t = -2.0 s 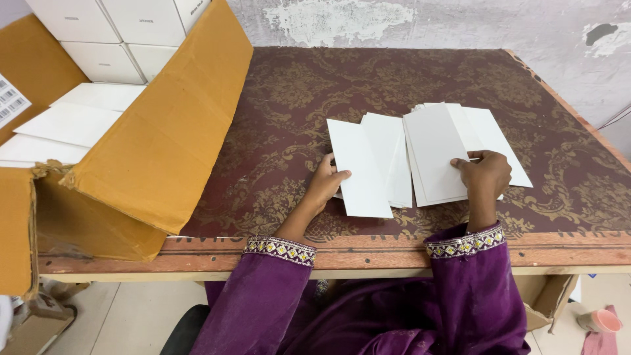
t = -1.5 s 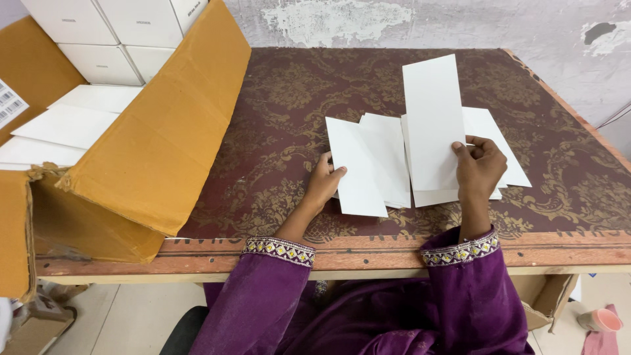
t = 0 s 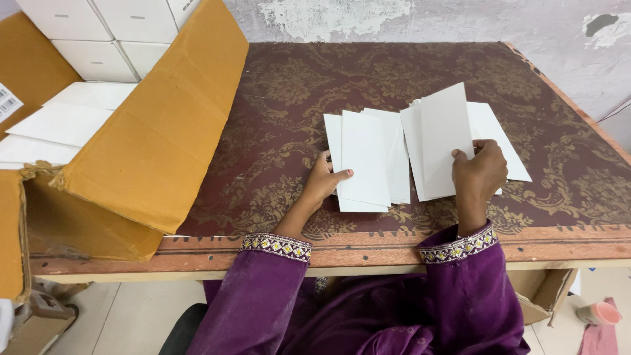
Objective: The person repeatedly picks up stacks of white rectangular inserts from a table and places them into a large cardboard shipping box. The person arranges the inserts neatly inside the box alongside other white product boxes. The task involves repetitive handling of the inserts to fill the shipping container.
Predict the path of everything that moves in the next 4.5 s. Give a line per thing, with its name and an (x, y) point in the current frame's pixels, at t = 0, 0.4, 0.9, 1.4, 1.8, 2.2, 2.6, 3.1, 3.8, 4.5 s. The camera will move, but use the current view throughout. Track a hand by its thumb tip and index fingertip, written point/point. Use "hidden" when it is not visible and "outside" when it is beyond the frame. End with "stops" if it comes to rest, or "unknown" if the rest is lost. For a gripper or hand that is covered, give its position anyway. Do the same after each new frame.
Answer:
stack of white inserts: (359, 163) (360, 164) (360, 164) (360, 162) (361, 163) (365, 162) (367, 162) (365, 141) (342, 135) (256, 102)
white rectangular insert: (447, 140) (416, 139) (377, 161) (376, 159) (376, 160) hidden hidden hidden hidden hidden
white rectangular insert: hidden hidden (429, 151) (433, 148) (452, 112) (391, 157) (378, 160) hidden hidden hidden
left hand: (351, 172)/(334, 152) (349, 167)/(333, 153) (356, 174)/(335, 154) (356, 173)/(335, 152) (356, 173)/(336, 152) (356, 170)/(336, 154) (357, 170)/(336, 158) (356, 161)/(341, 145) (343, 182)/(324, 161) (275, 161)/(248, 132)
right hand: (456, 153)/(476, 148) (443, 151)/(446, 144) (432, 157)/(444, 146) (440, 162)/(461, 157) (466, 137)/(476, 135) (410, 165)/(411, 166) (380, 179)/(385, 169) (371, 163)/(410, 135) (349, 195)/(368, 154) (289, 144)/(289, 116)

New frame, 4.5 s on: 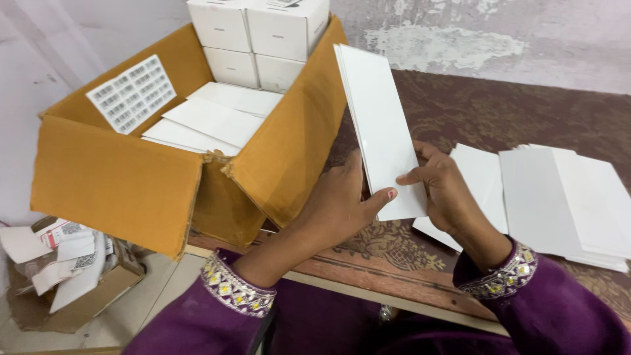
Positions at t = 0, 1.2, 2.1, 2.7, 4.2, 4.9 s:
stack of white inserts: (381, 133) (233, 65) (237, 85) (236, 85) (233, 105) (233, 105)
left hand: (394, 192)/(369, 159) (209, 73)/(213, 74) (223, 138)/(236, 104) (220, 135)/(224, 99) (434, 201)/(432, 190) (443, 226)/(420, 221)
right hand: (401, 176)/(399, 148) (261, 57)/(251, 51) (273, 116)/(267, 85) (257, 104)/(254, 75) (492, 209)/(500, 203) (476, 218)/(483, 211)

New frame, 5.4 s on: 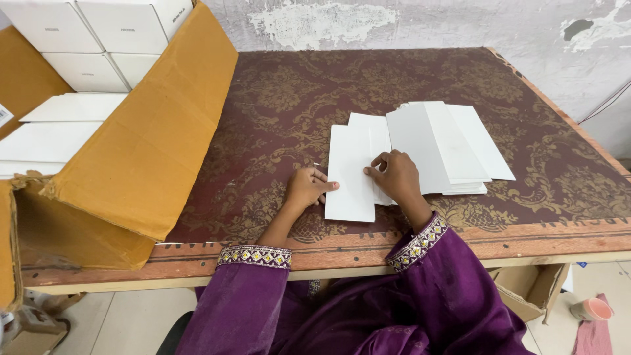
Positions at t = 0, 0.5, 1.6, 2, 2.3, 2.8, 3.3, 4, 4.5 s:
stack of white inserts: (351, 173) (349, 170) (343, 169) (325, 162) (322, 145) (313, 169) stops
white rectangular insert: hidden hidden hidden hidden (366, 162) (372, 159) (375, 157) (327, 179) (320, 175)
left hand: (338, 186)/(327, 183) (331, 176)/(324, 174) (335, 179)/(321, 169) (319, 170)/(309, 163) (313, 163)/(304, 154) (301, 173)/(294, 165) (300, 175)/(293, 164) (314, 172)/(297, 163) (303, 167)/(296, 163)
right hand: (367, 172)/(376, 168) (358, 174)/(374, 166) (363, 174)/(361, 168) (361, 169)/(372, 163) (352, 180)/(380, 159) (363, 179)/(390, 152) (386, 162)/(406, 143) (349, 185)/(341, 170) (399, 171)/(434, 144)

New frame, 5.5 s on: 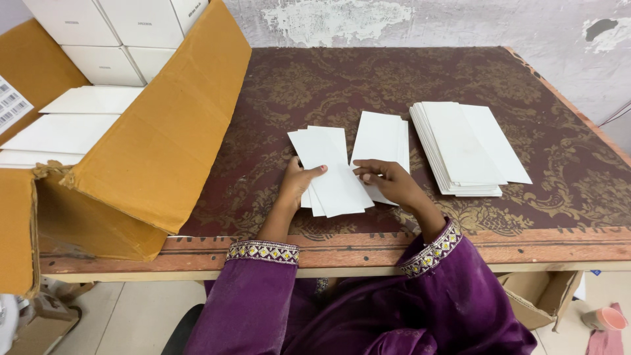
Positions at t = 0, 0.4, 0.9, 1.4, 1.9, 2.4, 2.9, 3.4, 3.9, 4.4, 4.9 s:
stack of white inserts: (327, 172) (320, 172) (316, 176) (317, 175) (319, 176) (320, 172) (319, 172) (315, 171) (315, 168) (316, 169) (319, 171)
white rectangular insert: (377, 151) (377, 151) (377, 151) (372, 150) (359, 133) (321, 162) (320, 162) hidden hidden hidden hidden
left hand: (326, 165)/(310, 158) (311, 166)/(303, 157) (304, 171)/(301, 161) (305, 170)/(301, 163) (305, 169)/(305, 164) (315, 165)/(308, 162) (309, 168)/(305, 163) (304, 167)/(295, 161) (300, 163)/(299, 157) stops
right hand: (363, 176)/(355, 162) (353, 195)/(373, 157) (350, 204)/(363, 158) (351, 184)/(360, 158) (383, 164)/(374, 146) (330, 209)/(324, 185) (349, 192)/(368, 160) (357, 194)/(361, 162) (354, 197)/(355, 165) (357, 192)/(362, 165) (367, 184)/(404, 158)

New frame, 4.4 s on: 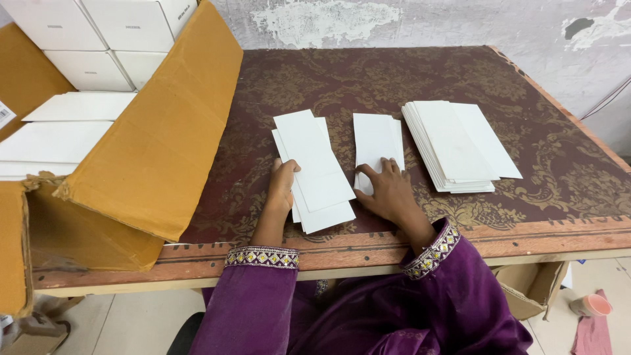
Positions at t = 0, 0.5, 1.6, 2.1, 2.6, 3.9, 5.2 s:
stack of white inserts: (314, 171) (317, 172) (321, 170) (326, 120) (324, 123) (40, 116) (63, 141)
white rectangular insert: (375, 155) (378, 156) (330, 155) hidden hidden hidden hidden
left hand: (298, 167)/(296, 160) (301, 167)/(299, 160) (314, 156)/(303, 154) (321, 142)/(310, 129) (307, 179)/(291, 163) outside/(16, 84) (330, 171)/(316, 148)
right hand: (355, 193)/(359, 166) (365, 185)/(400, 158) (360, 168)/(358, 163) (343, 171)/(340, 156) (325, 176)/(329, 146) (52, 76)/(7, 44) (380, 150)/(398, 138)

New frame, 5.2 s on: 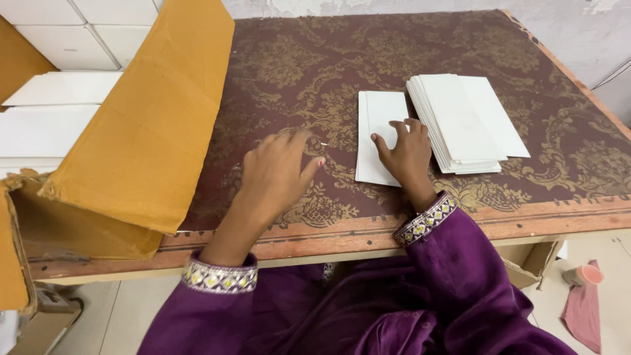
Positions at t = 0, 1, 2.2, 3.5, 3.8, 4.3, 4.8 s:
stack of white inserts: (384, 137) (386, 143) (323, 156) (324, 159) stops
white rectangular insert: hidden hidden hidden (384, 145) (384, 146) (381, 145) (340, 164)
left hand: (320, 164)/(306, 140) (328, 144)/(323, 138) (314, 151)/(303, 137) (316, 156)/(301, 139) (316, 158)/(303, 139) (318, 155)/(305, 141) (325, 154)/(308, 144)
right hand: (374, 137)/(392, 124) (396, 142)/(402, 137) (363, 165)/(401, 140) (362, 165)/(391, 142) (367, 167)/(408, 140) (385, 154)/(409, 141) (364, 165)/(360, 152)

